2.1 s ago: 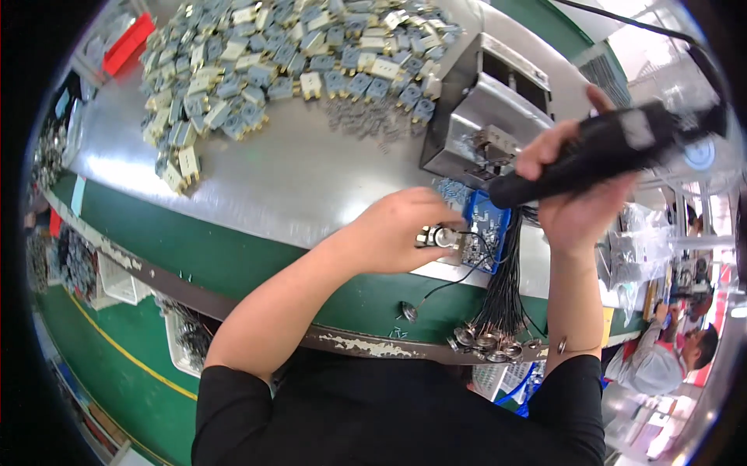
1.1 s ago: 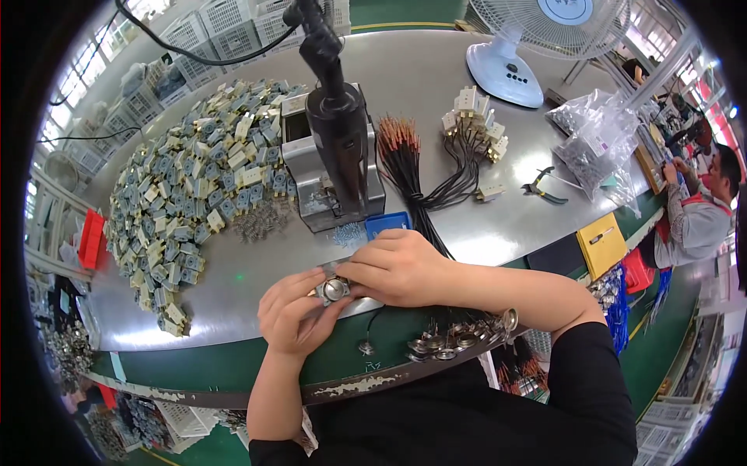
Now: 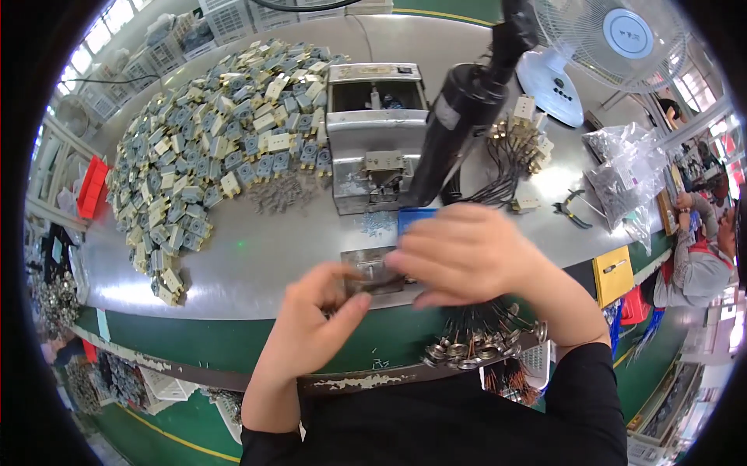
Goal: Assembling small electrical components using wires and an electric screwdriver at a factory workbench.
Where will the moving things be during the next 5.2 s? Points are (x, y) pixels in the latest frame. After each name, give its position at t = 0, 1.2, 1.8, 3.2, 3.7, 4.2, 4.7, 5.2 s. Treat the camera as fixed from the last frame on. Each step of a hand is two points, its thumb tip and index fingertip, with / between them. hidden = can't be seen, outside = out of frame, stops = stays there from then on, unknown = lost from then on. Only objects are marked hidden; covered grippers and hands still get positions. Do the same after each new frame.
round metal capsule with black wire: (338, 301) (372, 288) (388, 291) (395, 277) (363, 247) (370, 272) (375, 275) (379, 273)
left hand: (365, 307)/(360, 294) (361, 285)/(373, 266) (378, 298)/(389, 264) (376, 288)/(373, 274) (361, 262)/(356, 244) (374, 282)/(378, 273) (378, 281)/(386, 290) (376, 278)/(385, 287)
right hand: (422, 287)/(407, 248) (400, 274)/(391, 266) (398, 287)/(411, 273) (394, 275)/(384, 262) (393, 268)/(365, 246) (403, 294)/(367, 269) (397, 271)/(360, 259) (398, 283)/(369, 266)

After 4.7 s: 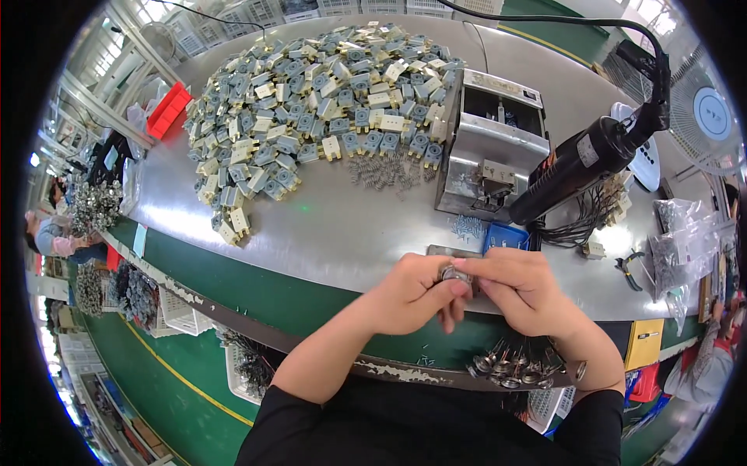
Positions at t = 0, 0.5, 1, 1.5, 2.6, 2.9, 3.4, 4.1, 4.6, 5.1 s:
round metal capsule with black wire: (454, 275) (457, 276) (461, 280) (460, 297) (552, 273) (562, 274) (555, 289) (492, 294) (500, 246) (503, 235)
grey and cream thermostat block: (229, 234) (229, 234) (229, 234) (236, 248) (413, 237) (454, 274) (454, 274) (453, 271) (453, 271) (446, 269)
left hand: (466, 281)/(467, 291) (463, 278)/(465, 289) (418, 273)/(409, 254) (244, 251)/(234, 235) (425, 244)/(409, 201) (462, 284)/(468, 256) (462, 287)/(462, 263) (401, 214)/(397, 201) (450, 265)/(455, 252) (456, 282)/(462, 265)
right hand: (487, 276)/(460, 255) (483, 287)/(464, 264) (495, 294)/(487, 251) (508, 280)/(510, 271) (529, 255)/(523, 241) (532, 253)/(528, 241) (532, 258)/(524, 245) (523, 292)/(505, 284) (519, 262)/(511, 255) (526, 259)/(513, 237)

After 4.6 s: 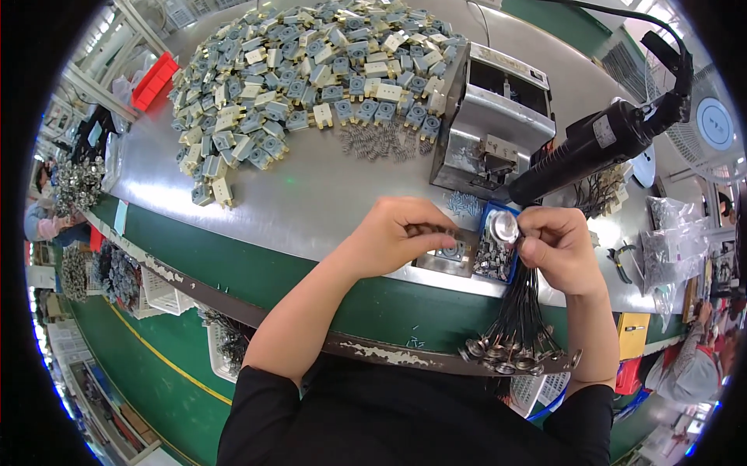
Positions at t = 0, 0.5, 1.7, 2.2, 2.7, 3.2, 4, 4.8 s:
round metal capsule with black wire: (502, 226) (504, 215) (453, 251) stops
left hand: (445, 244)/(451, 230) (450, 261)/(458, 244) (449, 264)/(456, 239) (449, 263)/(458, 242) (447, 264)/(457, 241) (451, 264)/(457, 241) (451, 265)/(456, 240) (451, 264)/(461, 244)
right hand: (522, 244)/(512, 236) (528, 242)/(514, 218) (487, 260)/(482, 251) (483, 262)/(478, 255) (489, 254)/(475, 242) (496, 231)/(476, 220) (477, 238)/(463, 209) (650, 207)/(662, 163)

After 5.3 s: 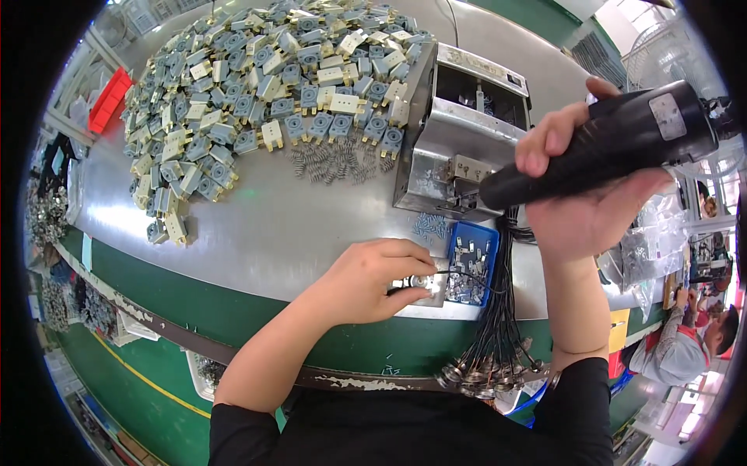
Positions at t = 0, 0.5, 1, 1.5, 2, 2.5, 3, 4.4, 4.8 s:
black electric screwdriver: (601, 146) (580, 129) (577, 133) (560, 213) (545, 240) (539, 277) (598, 194) (562, 187) (518, 215)
right hand: (678, 187)/(575, 73) (658, 158)/(557, 63) (652, 168)/(552, 76) (651, 263)/(513, 125) (621, 305)/(498, 162) (598, 364)/(507, 240) (692, 256)/(605, 88) (663, 200)/(520, 93) (622, 245)/(474, 124)

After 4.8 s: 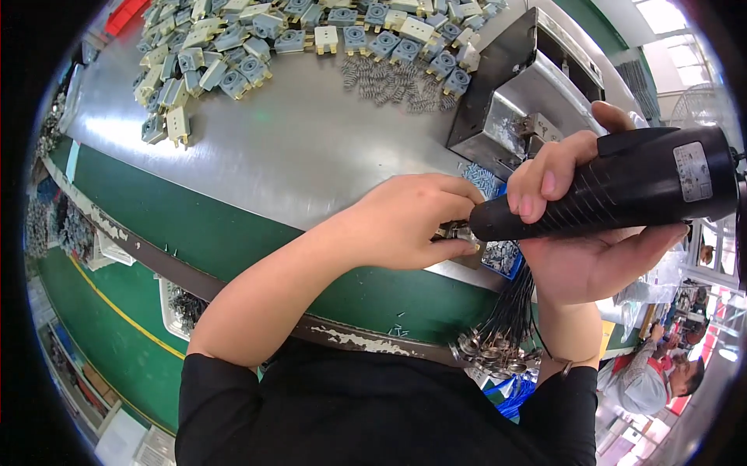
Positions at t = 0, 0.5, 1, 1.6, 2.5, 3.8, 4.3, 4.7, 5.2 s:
black electric screwdriver: (609, 186) (596, 236) (600, 237) (627, 164) (643, 168) stops
round metal capsule with black wire: (458, 230) (458, 228) (456, 226) (472, 249) (467, 245) hidden hidden hidden hidden
grey and cream thermostat block: (448, 231) (449, 230) (449, 227) (466, 249) (461, 245) hidden hidden hidden hidden
round metal capsule with black wire: hidden hidden hidden hidden hidden (474, 350) (476, 353) (477, 331) (453, 279)
left hand: (468, 249)/(468, 223) (466, 252)/(471, 226) (465, 251)/(472, 225) (459, 263)/(478, 240) (462, 258)/(471, 246) (469, 335)/(480, 325) (476, 344)/(491, 326) (493, 368)/(521, 318) (467, 301)/(474, 275)
right hand: (701, 239)/(592, 86) (663, 346)/(590, 149) (649, 344)/(563, 129) (673, 230)/(631, 106) (473, 265)/(485, 233) (529, 244)/(537, 256) (554, 233)/(548, 255) (531, 252)/(535, 256) (485, 282)/(488, 260)

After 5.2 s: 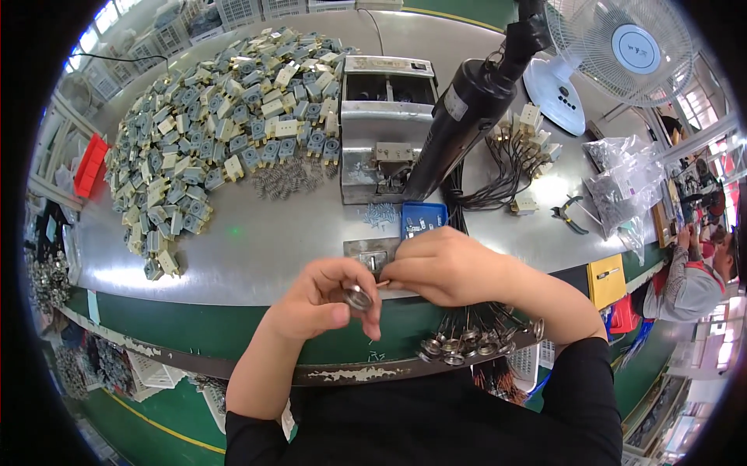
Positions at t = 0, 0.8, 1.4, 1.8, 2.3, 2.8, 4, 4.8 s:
round metal capsule with black wire: (357, 298) (365, 277) (380, 275) (386, 284) (383, 298) (383, 283) (375, 266) (371, 260)
left hand: (353, 309)/(372, 289) (361, 263)/(381, 275) (371, 273)/(403, 256) (376, 281)/(408, 263) (382, 312)/(395, 286) (381, 289)/(374, 278) (378, 267)/(386, 262) (374, 258)/(387, 273)
right hand: (399, 290)/(389, 273) (415, 276)/(402, 267) (413, 272)/(408, 265) (416, 284)/(419, 278) (407, 295)/(415, 285) (396, 279)/(399, 277) (414, 280)/(385, 259) (408, 269)/(374, 250)

